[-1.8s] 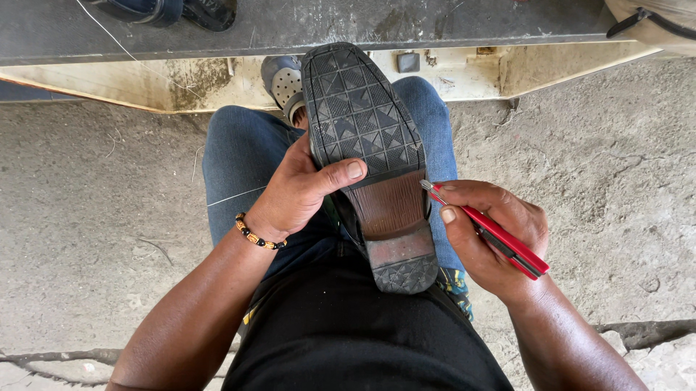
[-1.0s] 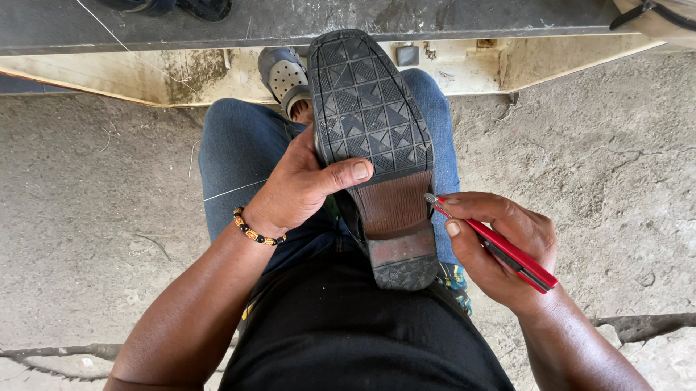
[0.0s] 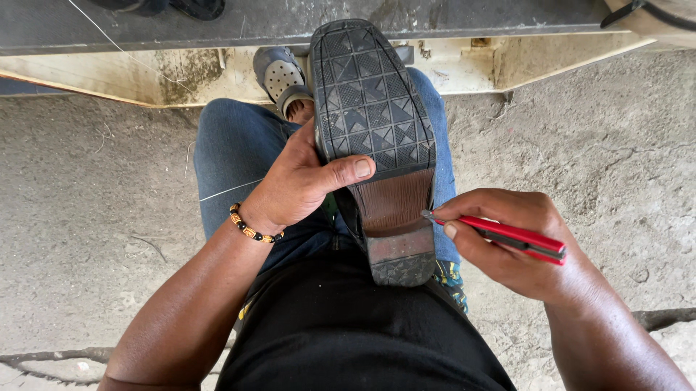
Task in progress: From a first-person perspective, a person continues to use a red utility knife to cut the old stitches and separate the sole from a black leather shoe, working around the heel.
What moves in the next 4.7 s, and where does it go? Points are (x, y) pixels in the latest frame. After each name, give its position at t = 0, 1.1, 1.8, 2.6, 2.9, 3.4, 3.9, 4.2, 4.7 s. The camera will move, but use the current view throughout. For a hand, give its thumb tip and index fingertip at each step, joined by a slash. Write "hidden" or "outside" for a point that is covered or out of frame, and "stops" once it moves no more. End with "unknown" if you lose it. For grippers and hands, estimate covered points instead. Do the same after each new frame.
black leather shoe: (375, 154) (434, 223) (408, 168) (408, 170) (408, 170) (407, 175) stops
red utility knife: (498, 235) (469, 128) (466, 152) (452, 174) (455, 173) (454, 182) (459, 196) (461, 206) (466, 221)
left hand: (370, 165)/(371, 128) (422, 185)/(383, 123) (376, 150)/(358, 80) (374, 154)/(360, 82) (375, 155)/(361, 83) (374, 162)/(360, 90) stops
right hand: (450, 227)/(439, 220) (423, 89)/(414, 72) (431, 141)/(426, 128) (418, 157)/(417, 145) (421, 156)/(418, 145) (417, 168)/(416, 156) (423, 186)/(422, 173) (425, 194)/(424, 181) (432, 207)/(427, 198)

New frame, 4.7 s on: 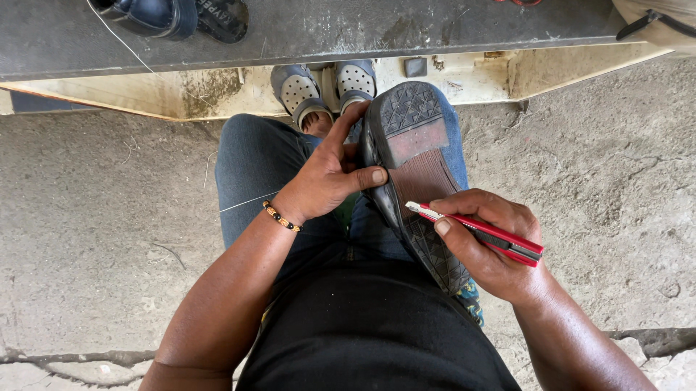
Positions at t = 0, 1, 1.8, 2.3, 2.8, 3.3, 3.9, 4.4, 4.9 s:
red utility knife: (477, 231) (500, 225) (477, 225) (462, 189) (456, 194) (457, 193) (471, 211) (479, 232) (479, 247)
left hand: (385, 176)/(370, 105) (388, 187)/(413, 169) (382, 187)/(373, 107) (377, 180)/(366, 99) (382, 180)/(369, 98) (381, 181)/(373, 100) (384, 184)/(373, 105) stops
right hand: (443, 217)/(438, 209) (481, 214)/(467, 196) (446, 215)/(443, 197) (428, 178)/(428, 162) (422, 184)/(423, 170) (421, 183)/(421, 168) (435, 200)/(432, 186) (441, 223)/(439, 209) (444, 235)/(440, 226)

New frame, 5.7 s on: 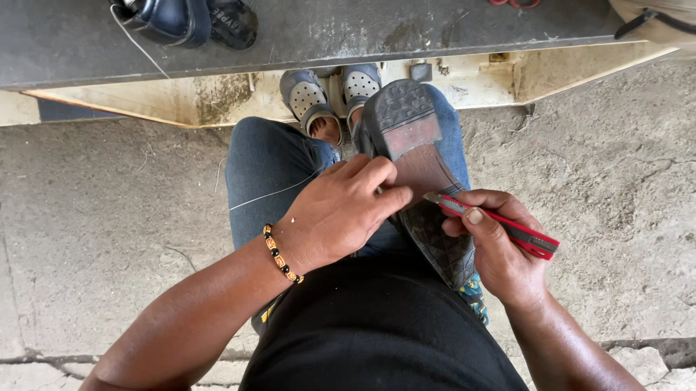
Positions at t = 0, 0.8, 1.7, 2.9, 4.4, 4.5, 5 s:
red utility knife: (495, 224) (488, 222) (490, 224) (473, 233) (476, 239) (476, 238) (464, 247)
left hand: (392, 201)/(401, 198) (383, 195)/(392, 201) (422, 191)/(412, 188) (404, 188)/(398, 192) (413, 187)/(416, 164) (415, 187)/(410, 171) (421, 179)/(416, 171)
right hand: (473, 212)/(464, 199) (463, 210)/(457, 197) (452, 208)/(447, 195) (441, 223)/(443, 207) (448, 225)/(450, 211) (447, 225)/(450, 211) (435, 228)/(439, 217)

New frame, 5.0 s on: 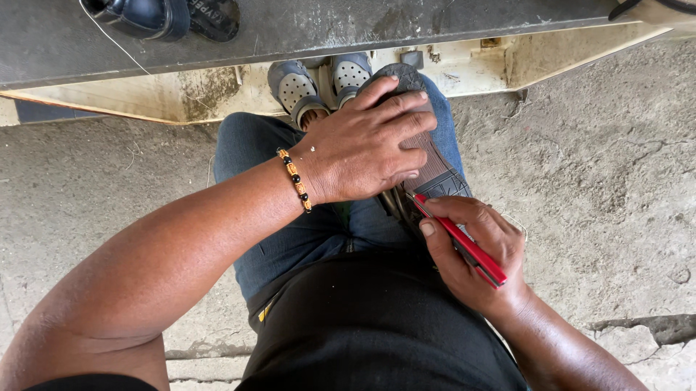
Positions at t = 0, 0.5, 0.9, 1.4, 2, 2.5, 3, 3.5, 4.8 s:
black leather shoe: (420, 174) (426, 174) (421, 175) (416, 172) (416, 170) (412, 171) (410, 168) (400, 174) (362, 152)
red utility knife: (459, 239) (456, 247) (493, 222) (489, 211) (487, 211) (484, 208) (493, 201) (501, 188) outside
left hand: (414, 171)/(409, 162) (438, 159)/(421, 159) (426, 164)/(422, 156) (386, 157)/(380, 168) (393, 166)/(391, 165) (376, 101)/(382, 93) (376, 170)/(366, 148) (381, 165)/(383, 161) (373, 204)/(370, 170)
right hand: (429, 221)/(433, 209) (431, 228)/(432, 215) (470, 206)/(465, 195) (468, 196)/(460, 187) (464, 193)/(459, 183) (457, 192)/(455, 180) (477, 185)/(469, 173) (493, 166)/(480, 154) (409, 121)/(422, 10)

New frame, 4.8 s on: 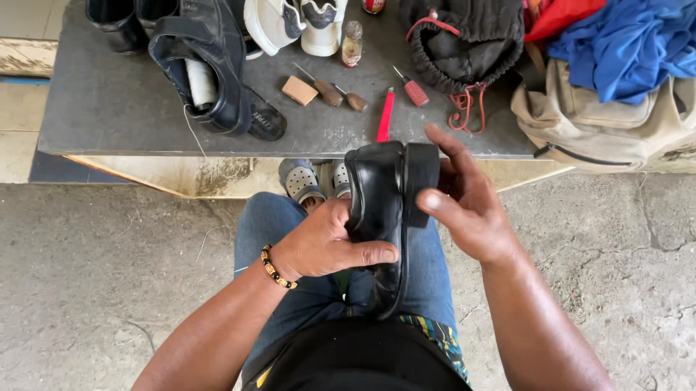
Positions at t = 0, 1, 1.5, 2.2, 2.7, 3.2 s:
black leather shoe: (386, 217) (386, 250) (380, 246) (386, 253) (402, 258) (404, 249)
left hand: (394, 254)/(392, 230) (384, 265)/(389, 237) (367, 260)/(376, 235) (387, 270)/(395, 247) (397, 280)/(412, 252) (402, 276)/(411, 243)
right hand: (421, 199)/(429, 135) (419, 272)/(428, 195) (420, 266)/(428, 189) (413, 284)/(423, 203) (423, 285)/(437, 206) (430, 270)/(444, 194)

